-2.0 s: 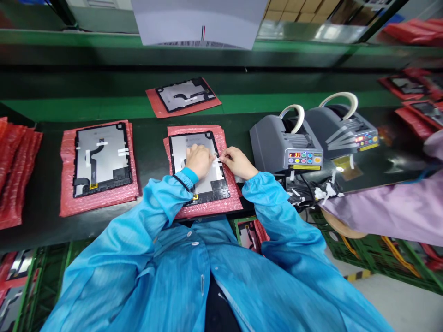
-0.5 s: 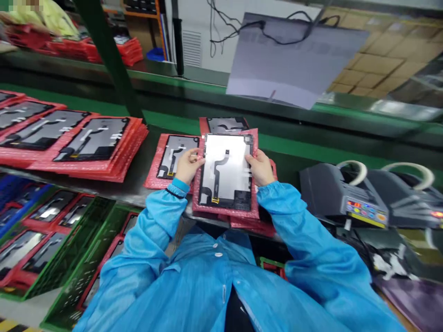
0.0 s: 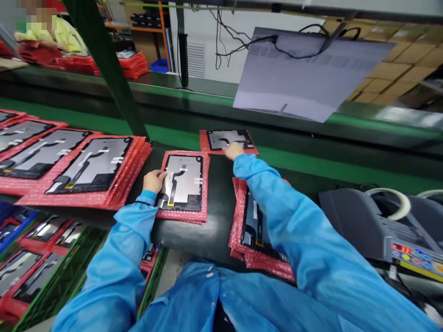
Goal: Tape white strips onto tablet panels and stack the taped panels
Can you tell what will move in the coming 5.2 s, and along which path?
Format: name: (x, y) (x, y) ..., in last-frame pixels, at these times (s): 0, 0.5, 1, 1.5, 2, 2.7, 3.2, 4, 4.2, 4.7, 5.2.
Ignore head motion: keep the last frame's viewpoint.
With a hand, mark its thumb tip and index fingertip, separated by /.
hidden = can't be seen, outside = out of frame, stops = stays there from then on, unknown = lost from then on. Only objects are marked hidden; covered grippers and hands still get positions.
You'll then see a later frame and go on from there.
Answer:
tablet panel on red bubble wrap: (228, 139) (220, 137) (277, 205) (276, 218) stops
white tape strip: hidden hidden hidden (432, 296) (318, 217) (273, 198) (277, 199) (282, 202) (282, 202) (282, 202) hidden
white tape strip: hidden hidden hidden hidden hidden hidden (401, 272) outside outside (386, 245) (342, 215)
white tape strip: hidden hidden hidden hidden hidden hidden hidden (406, 274) (404, 272) (338, 245) (310, 223)
left hand: (167, 173)/(167, 175) (206, 169)/(201, 164) (257, 200)/(250, 195) (248, 198)/(241, 185) (266, 217)/(271, 211) (266, 224)/(272, 211) (269, 215)/(275, 197) (318, 260)/(310, 242) (321, 252)/(312, 237) (339, 243)/(324, 237) (304, 220)/(296, 222)
right hand: (223, 152)/(228, 152) (235, 131)/(238, 132) (285, 235)/(284, 232) (410, 282)/(387, 285) (308, 212)/(308, 219) (270, 199)/(270, 202) (369, 254)/(354, 268) (441, 292)/(434, 297) (421, 279)/(431, 294) (345, 250)/(368, 250) (317, 224)/(335, 221)

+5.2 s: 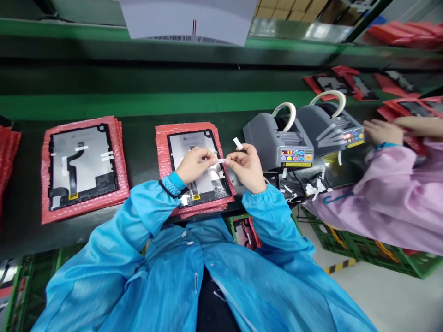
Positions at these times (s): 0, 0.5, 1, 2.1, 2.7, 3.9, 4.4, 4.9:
tablet panel on red bubble wrap: (199, 168) (199, 168) (199, 168) (199, 168) (199, 168) (108, 155) (90, 165) (80, 168)
white tape strip: hidden hidden hidden hidden hidden (105, 133) (91, 148) (81, 148)
white tape strip: (237, 143) (232, 145) (228, 148) (215, 158) (213, 157) (139, 137) (120, 153) (105, 157)
white tape strip: (221, 160) (218, 163) (218, 164) (216, 164) (216, 164) (139, 144) (120, 157) (105, 162)
left hand: (217, 160)/(213, 164) (216, 161)/(211, 166) (214, 163)/(210, 168) (212, 155)/(208, 161) (211, 158)/(207, 155) (63, 168)/(68, 168) (49, 176)/(55, 179) (46, 169)/(45, 166)
right hand: (223, 160)/(239, 150) (219, 161)/(233, 150) (217, 163)/(230, 153) (219, 156)/(222, 159) (215, 159)/(224, 163) (135, 136)/(140, 138) unknown

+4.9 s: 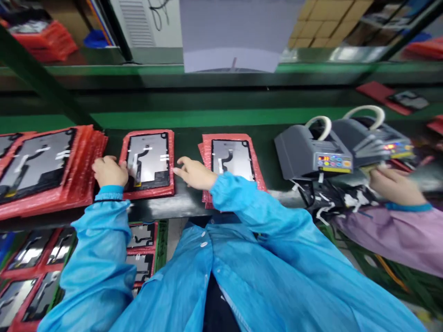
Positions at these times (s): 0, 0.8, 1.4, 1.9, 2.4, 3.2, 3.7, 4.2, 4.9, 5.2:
white tape strip: (321, 177) (262, 156) (231, 153) (232, 154) hidden hidden hidden hidden hidden hidden
white tape strip: hidden hidden hidden hidden (325, 175) (352, 178) (281, 154) (270, 152) (262, 155) (265, 157)
white tape strip: hidden hidden hidden hidden hidden (326, 175) (263, 167) (257, 166) (252, 169) (251, 169)
left hand: (129, 160)/(127, 158) (227, 164)/(231, 160) (229, 169)/(233, 160) (228, 168)/(231, 157) (230, 159)/(236, 155) (247, 164)/(248, 159) (261, 166)/(255, 170) (252, 163)/(247, 167) (248, 166)/(244, 170) (244, 165)/(242, 163)
right hand: (172, 173)/(180, 172) (264, 157)/(266, 163) (234, 152)/(233, 155) (248, 154)/(252, 161) (331, 172)/(328, 179) (327, 176)/(346, 184) (266, 168)/(280, 160) (258, 163)/(270, 157) (252, 169)/(262, 159) (255, 165)/(266, 161)

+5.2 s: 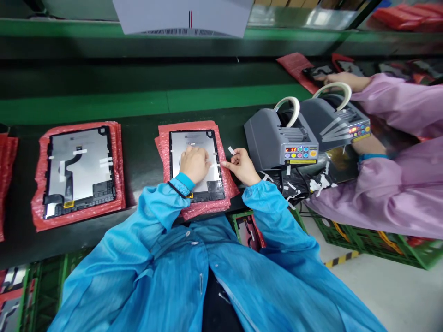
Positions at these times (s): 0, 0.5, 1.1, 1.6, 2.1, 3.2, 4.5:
tablet panel on red bubble wrap: (197, 166) (197, 166) (197, 166) (197, 167) (196, 167) (88, 167) (73, 171)
white tape strip: hidden hidden hidden (193, 150) (192, 148) (83, 149) (73, 151)
white tape strip: (231, 150) (219, 158) (216, 157) (214, 161) (214, 159) (111, 158) (100, 159)
white tape strip: (217, 165) (217, 165) (217, 165) (215, 166) (214, 165) (116, 160) (100, 164)
white tape strip: hidden hidden hidden hidden hidden (287, 175) (207, 153)
left hand: (209, 161)/(207, 160) (214, 156)/(210, 160) (211, 157)/(209, 163) (180, 152)/(174, 150) (170, 163)/(173, 167) (45, 176)/(48, 170) (195, 174)/(200, 159)
right hand: (221, 161)/(232, 154) (223, 154)/(223, 158) stops

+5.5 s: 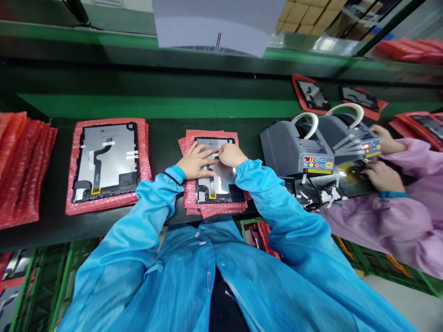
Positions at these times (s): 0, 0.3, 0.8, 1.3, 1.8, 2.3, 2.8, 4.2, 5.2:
white tape strip: hidden hidden (309, 179) (321, 181) (334, 179) (282, 166) (259, 155) (246, 161) (237, 163)
white tape strip: hidden hidden hidden hidden (309, 176) (261, 179) (243, 170) (238, 169) (238, 169)
left hand: (214, 176)/(219, 162) (214, 175)/(219, 162) (214, 171)/(217, 154) (222, 164)/(223, 149) (237, 170)/(236, 162) (259, 176)/(252, 176) (238, 168)/(233, 171) (239, 158)/(236, 159) (232, 163)/(229, 168)
right hand: (221, 154)/(218, 155) (213, 155)/(218, 155) (263, 179)/(265, 193) (320, 179)/(312, 184) (315, 175)/(323, 182) (264, 180)/(280, 173) (245, 169)/(258, 162) (251, 160)/(250, 165) (237, 164)/(239, 167)

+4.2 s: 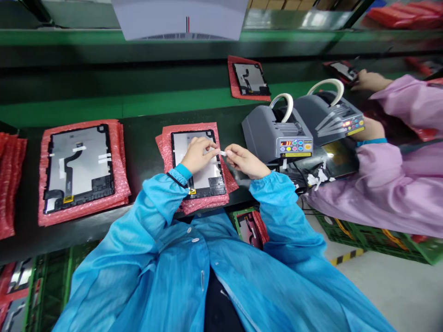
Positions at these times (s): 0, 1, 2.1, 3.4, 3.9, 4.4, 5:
tablet panel on red bubble wrap: (197, 165) (197, 165) (199, 164) (75, 173) stops
tablet panel on red bubble wrap: (251, 78) (251, 78) (251, 78) hidden (198, 161) (199, 167) (199, 167)
white tape strip: hidden hidden hidden hidden (279, 169) (286, 167) (191, 149)
left hand: (216, 151)/(215, 153) (212, 156)/(209, 162) (168, 166)/(168, 167) (118, 177)/(114, 161) (173, 182)/(171, 170) (175, 183)/(175, 176) (193, 167)/(198, 156)
right hand: (224, 152)/(227, 157) (219, 157)/(220, 160) (213, 148)/(214, 150) unknown

